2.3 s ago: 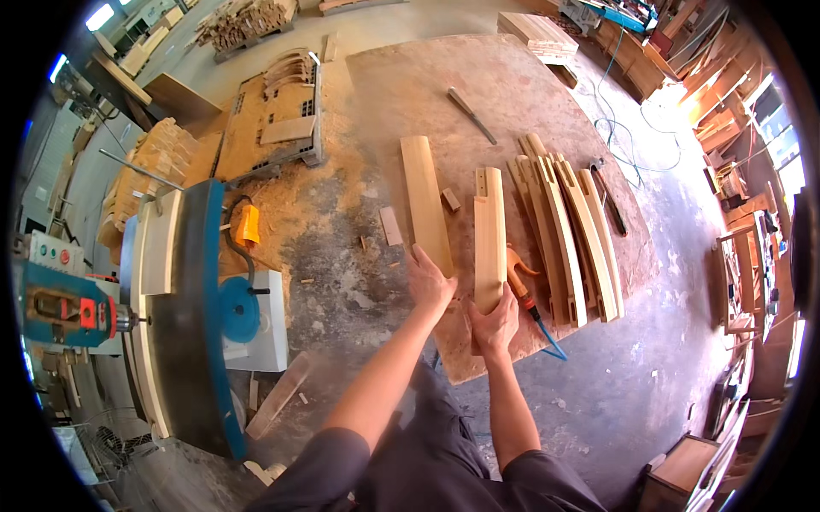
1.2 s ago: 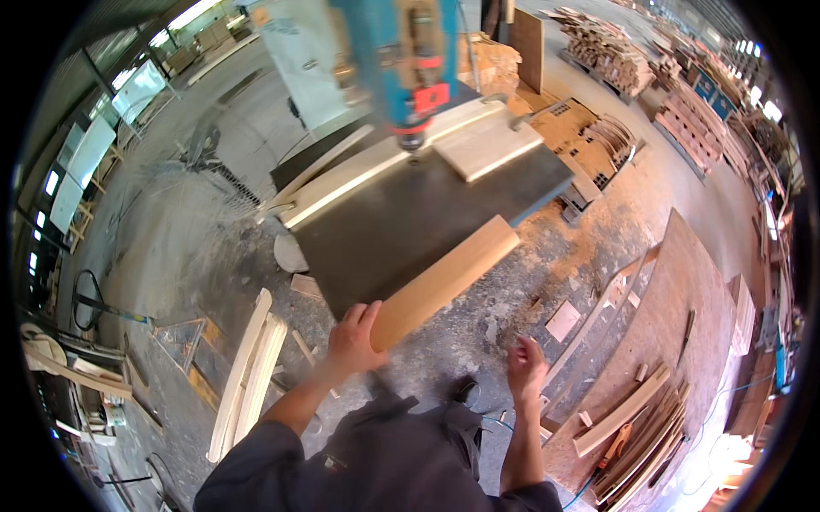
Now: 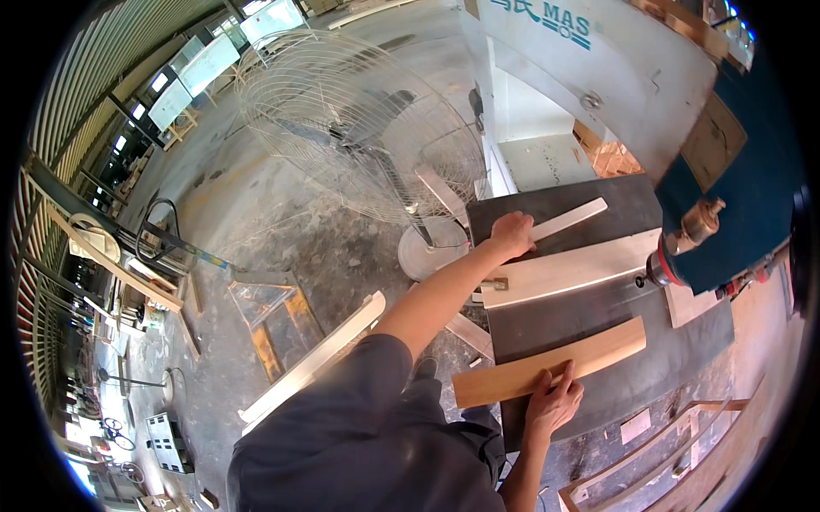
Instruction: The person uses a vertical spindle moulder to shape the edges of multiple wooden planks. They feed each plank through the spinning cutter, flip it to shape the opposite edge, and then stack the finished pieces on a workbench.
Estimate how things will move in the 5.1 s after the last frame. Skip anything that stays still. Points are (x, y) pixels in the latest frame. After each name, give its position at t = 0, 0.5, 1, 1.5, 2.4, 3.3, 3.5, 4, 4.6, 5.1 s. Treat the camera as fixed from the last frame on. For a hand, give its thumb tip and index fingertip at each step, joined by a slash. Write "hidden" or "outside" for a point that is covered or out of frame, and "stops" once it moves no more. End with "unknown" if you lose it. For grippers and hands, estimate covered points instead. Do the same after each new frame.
wide golden wooden plank: (553, 366) (551, 362) (542, 331) (545, 323) (558, 316) (566, 312) (569, 313) (579, 305) (580, 298) (579, 298)
thin wooden spacer strip: (545, 230) (503, 299) (552, 296) (559, 295) (575, 287) stops
left hand: (533, 250)/(526, 231) (484, 311)/(499, 297) (534, 304)/(553, 295) (538, 309)/(557, 300) (475, 359)/(517, 331) (503, 354)/(538, 333) (518, 347)/(546, 323) (542, 331)/(569, 307) (537, 327)/(566, 304) (536, 322)/(565, 301)
right hand: (548, 372)/(575, 359) (547, 369)/(568, 362) (531, 335)/(557, 330) (541, 322)/(567, 324) (568, 316)/(594, 322) unknown

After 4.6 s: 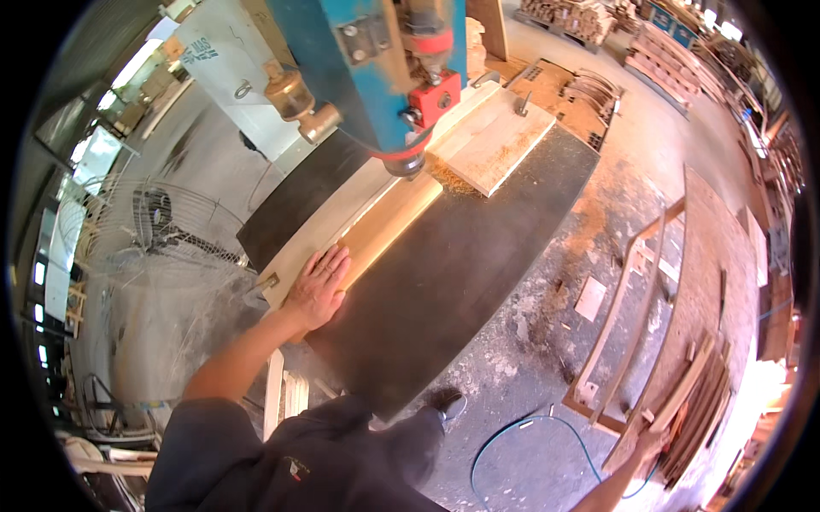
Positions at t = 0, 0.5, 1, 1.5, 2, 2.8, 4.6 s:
orange air blow gun with blue hose: (669, 435) (626, 414) (501, 343) (431, 263) (416, 272) (414, 274) (351, 264)
left hand: (340, 294)/(347, 258) (336, 291)/(344, 256) (348, 288)/(352, 255) (358, 285)/(361, 252) (362, 280)/(366, 248) (370, 275)/(373, 240) (376, 276)/(378, 242)
right hand: (649, 421)/(666, 418) (669, 424)/(683, 418) (508, 356)/(520, 325) (454, 279)/(473, 268) (441, 288)/(461, 279) (435, 291)/(455, 286) (384, 288)/(401, 284)

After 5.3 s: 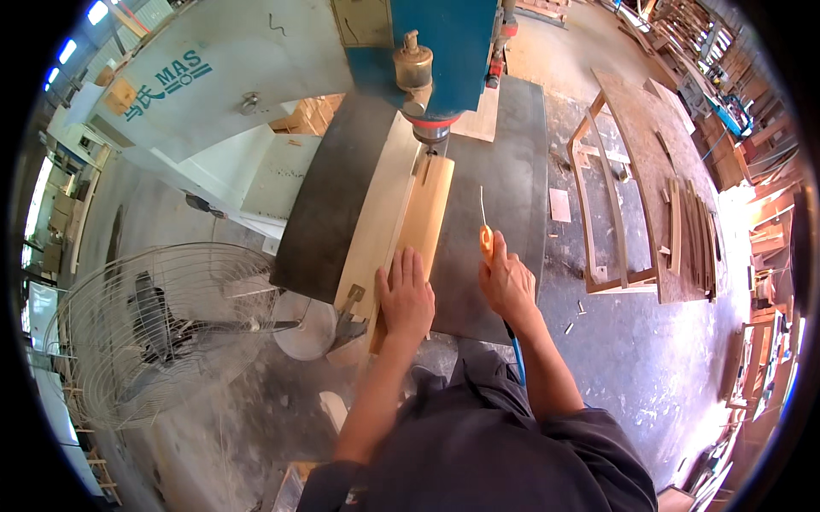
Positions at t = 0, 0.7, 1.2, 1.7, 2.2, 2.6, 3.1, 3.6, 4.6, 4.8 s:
wide golden wooden plank: (416, 246) (409, 264) (412, 266) (412, 262) (410, 248) (412, 239) (411, 238) (417, 226) (416, 218) (419, 216)
thin wooden spacer strip: (396, 237) (390, 253) (326, 279) (335, 233) stops
orange air blow gun with blue hose: (488, 246) (421, 255) (421, 254) (421, 255) (465, 252) (445, 245) (445, 234) (446, 229) (458, 221) (461, 220)
left hand: (427, 284)/(415, 253) (368, 349)/(360, 343) (329, 382)/(325, 382) (336, 282)/(323, 267) (420, 293)/(416, 264) (421, 282)/(419, 254) (421, 279)/(421, 251) (424, 274)/(422, 246) (428, 260)/(424, 234) (428, 255)/(425, 230)
right hand: (485, 263)/(498, 235) (417, 278)/(433, 241) (415, 277)/(435, 237) (418, 276)/(434, 238) (455, 269)/(470, 245) (438, 257)/(450, 239) (436, 244)/(450, 230) (437, 240)/(449, 219) (447, 232)/(461, 215) (448, 231)/(462, 214)

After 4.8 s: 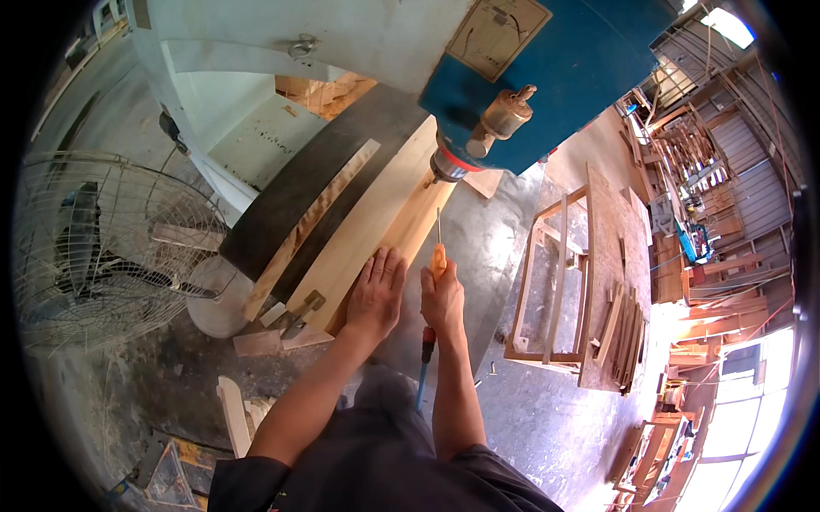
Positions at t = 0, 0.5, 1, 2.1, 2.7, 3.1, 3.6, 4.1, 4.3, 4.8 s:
wide golden wooden plank: (401, 243) (405, 234) (406, 230) (374, 289) (361, 300) (370, 286) (374, 284) (360, 287) (372, 296) (357, 311)
orange air blow gun with blue hose: (439, 262) (442, 262) (444, 261) (428, 311) (432, 314) (451, 372) (487, 391) (576, 413) (623, 399) hidden
left hand: (396, 285)/(402, 260) (400, 281)/(406, 250) (401, 275)/(408, 245) (366, 348)/(371, 317) (345, 357)/(343, 320) (353, 345)/(350, 313) (350, 342)/(350, 313) (345, 328)/(344, 294) (358, 335)/(357, 301) (363, 323)/(348, 300)
right hand: (425, 270)/(441, 257) (428, 271)/(444, 258) (430, 271)/(445, 257) (419, 319)/(429, 306) (422, 333)/(431, 315) (453, 385)/(452, 360) (486, 406)/(485, 380) (574, 421)/(577, 412) (620, 412)/(628, 397) (610, 338)/(615, 332)

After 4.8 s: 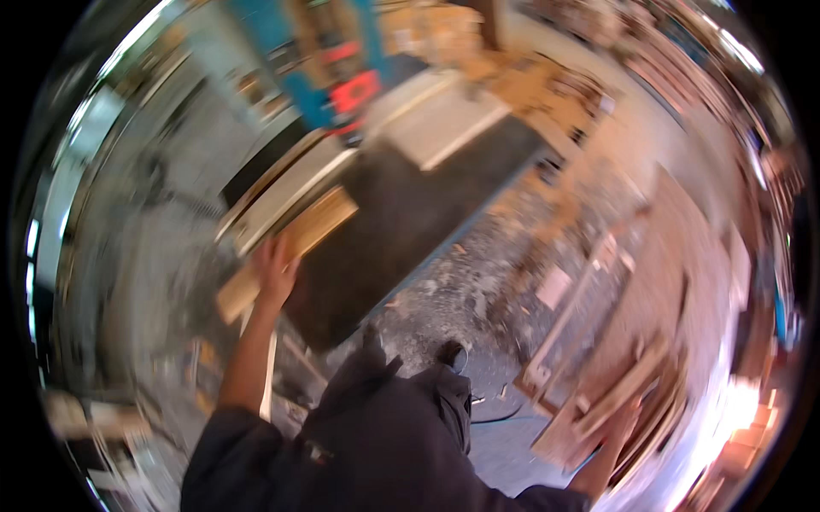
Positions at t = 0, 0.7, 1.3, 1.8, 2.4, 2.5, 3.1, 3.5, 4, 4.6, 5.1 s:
wide golden wooden plank: (288, 250) (291, 227) (293, 228) (295, 227) (308, 211) (311, 208) (323, 195) stops
left hand: (294, 261)/(281, 238) (306, 234)/(295, 217) (294, 249)/(261, 244) (261, 281)/(224, 288) (283, 259)/(246, 263) (287, 254)/(250, 259) (300, 239)/(263, 244) stops
right hand: (623, 400)/(634, 395) (596, 286)/(603, 273) (354, 242)/(342, 218) (323, 249)/(318, 217) (337, 233)/(336, 197) (340, 229)/(340, 192) (354, 217)/(355, 179) (368, 202)/(363, 177) (395, 154)/(383, 138) stops

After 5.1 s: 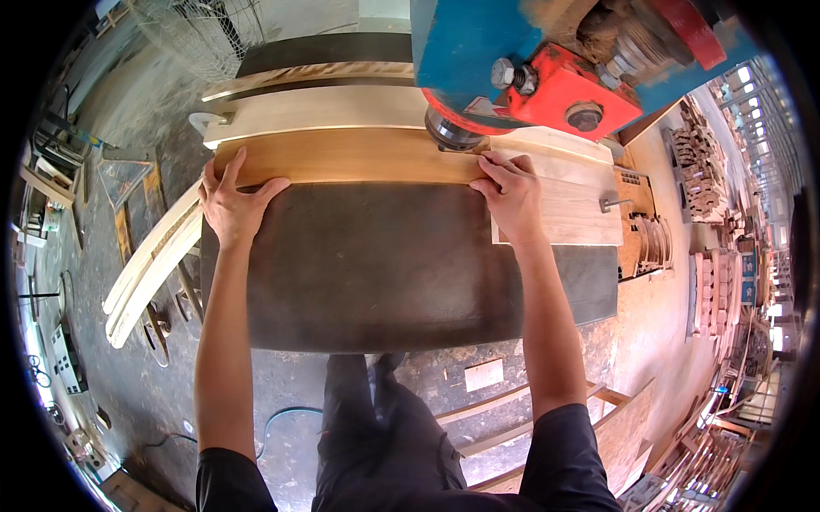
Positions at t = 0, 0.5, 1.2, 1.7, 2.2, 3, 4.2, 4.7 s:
left hand: (282, 182)/(242, 149) (282, 185)/(242, 152) (283, 188)/(242, 155) (283, 188)/(242, 156) (284, 190)/(242, 158) (283, 190)/(242, 158) (280, 193)/(249, 158) (283, 198)/(276, 155)
right hand: (478, 182)/(482, 156) (478, 186)/(482, 161) (477, 189)/(481, 164) (479, 190)/(482, 166) (479, 191)/(483, 165) (479, 190)/(483, 169) (480, 192)/(484, 167) (473, 197)/(476, 178)

